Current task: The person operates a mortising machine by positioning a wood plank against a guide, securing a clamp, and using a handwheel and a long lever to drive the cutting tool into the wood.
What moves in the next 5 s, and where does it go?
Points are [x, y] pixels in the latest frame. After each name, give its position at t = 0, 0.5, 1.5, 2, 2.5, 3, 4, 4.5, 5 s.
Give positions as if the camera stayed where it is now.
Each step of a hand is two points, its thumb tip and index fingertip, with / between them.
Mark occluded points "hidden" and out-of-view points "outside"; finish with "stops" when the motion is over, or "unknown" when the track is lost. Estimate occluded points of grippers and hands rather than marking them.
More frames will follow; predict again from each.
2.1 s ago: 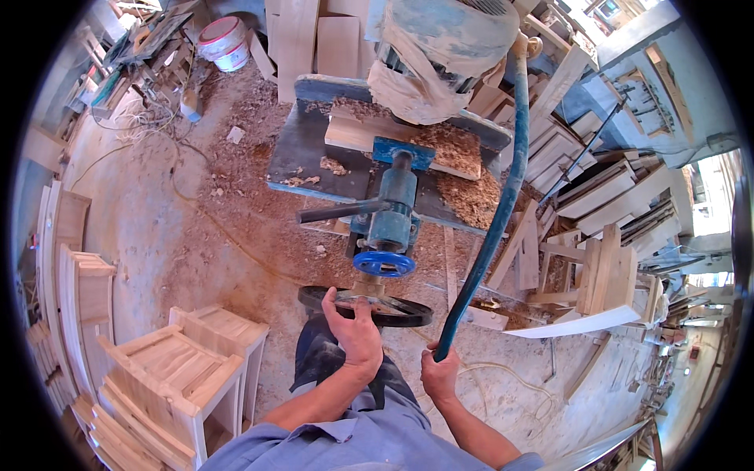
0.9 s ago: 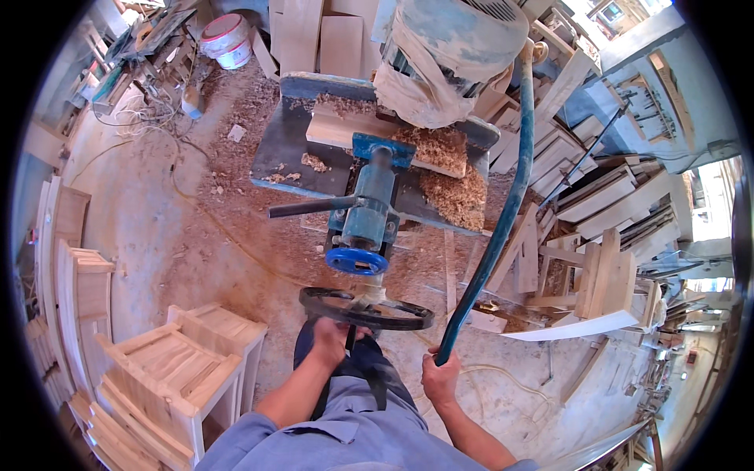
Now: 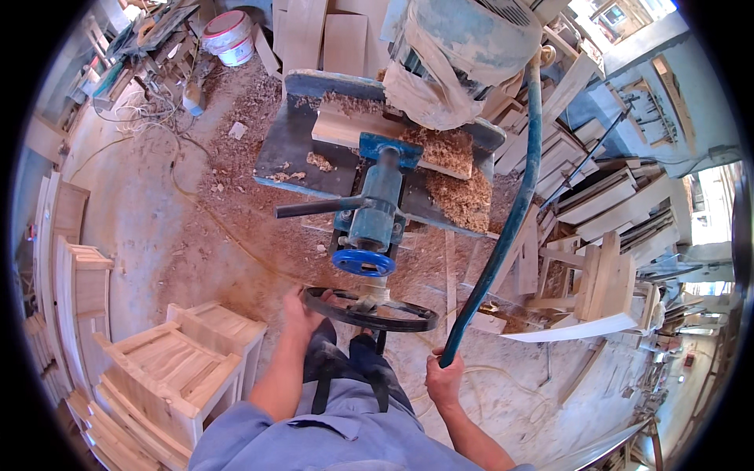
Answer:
long curved teal lever: [520, 210] [516, 210] [512, 212] [520, 211] [512, 209] [516, 213] [525, 225] stops
left hand: [307, 285]/[321, 287] [308, 290]/[306, 283] [308, 291]/[303, 281] [313, 285]/[308, 286] [320, 302]/[307, 289] [376, 334]/[376, 332] [388, 325]/[387, 319] [377, 347]/[372, 354] [381, 329]/[380, 323]

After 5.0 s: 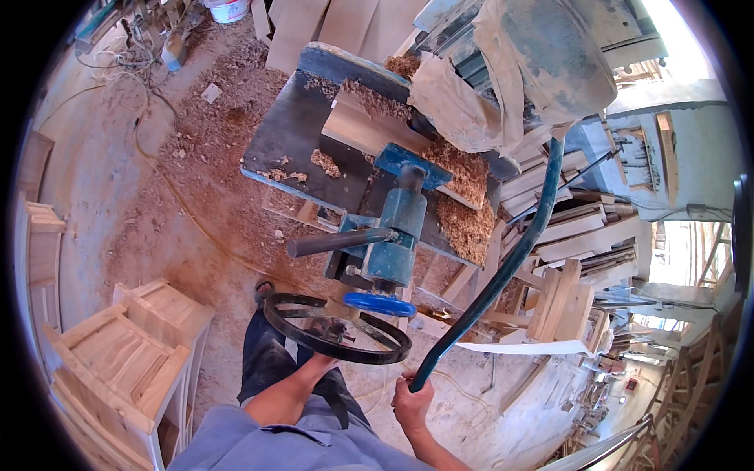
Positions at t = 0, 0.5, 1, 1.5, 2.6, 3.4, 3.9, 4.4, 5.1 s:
large black spoked handwheel: [337, 329] [342, 331] [351, 331] [351, 333] [349, 335] [351, 339] [353, 339] stops
long curved teal lever: [514, 264] [521, 265] [531, 266] [532, 267] [538, 284] [539, 286] [539, 291] [539, 296] [539, 305]
left hand: [348, 338]/[346, 331] [284, 302]/[279, 283] [294, 315]/[302, 314] [367, 357]/[346, 336] [337, 340]/[368, 359] [364, 371]/[324, 334] [373, 373]/[336, 335] [331, 373]/[356, 349] [341, 371]/[350, 345]
right hand: [401, 379]/[405, 377] [405, 380]/[409, 379] [414, 381]/[418, 381] [414, 383]/[418, 381] [419, 391]/[422, 390] stops

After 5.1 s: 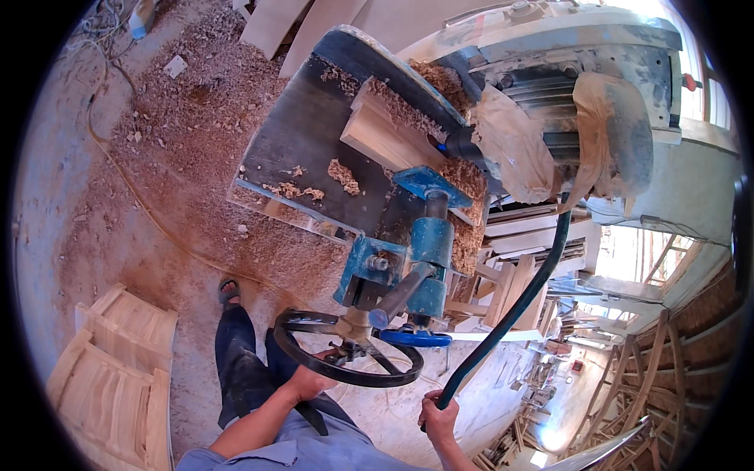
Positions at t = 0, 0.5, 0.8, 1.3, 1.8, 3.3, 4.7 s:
large black spoked handwheel: [349, 349] [349, 348] [348, 349] [348, 349] [349, 353] [341, 366] [336, 356]
long curved teal lever: [518, 309] [521, 308] [523, 311] [525, 312] [526, 315] [521, 347] [534, 337]
left hand: [337, 382]/[340, 354] [337, 382]/[340, 354] [337, 382]/[341, 354] [338, 381]/[341, 356] [375, 394]/[378, 392] [333, 375]/[338, 377] [346, 387]/[365, 380]
right hand: [426, 400]/[427, 398] [428, 402]/[430, 401] [430, 405]/[432, 404] [432, 407]/[434, 405] [432, 409]/[434, 407] [431, 415]/[434, 414] [443, 425]/[445, 421]

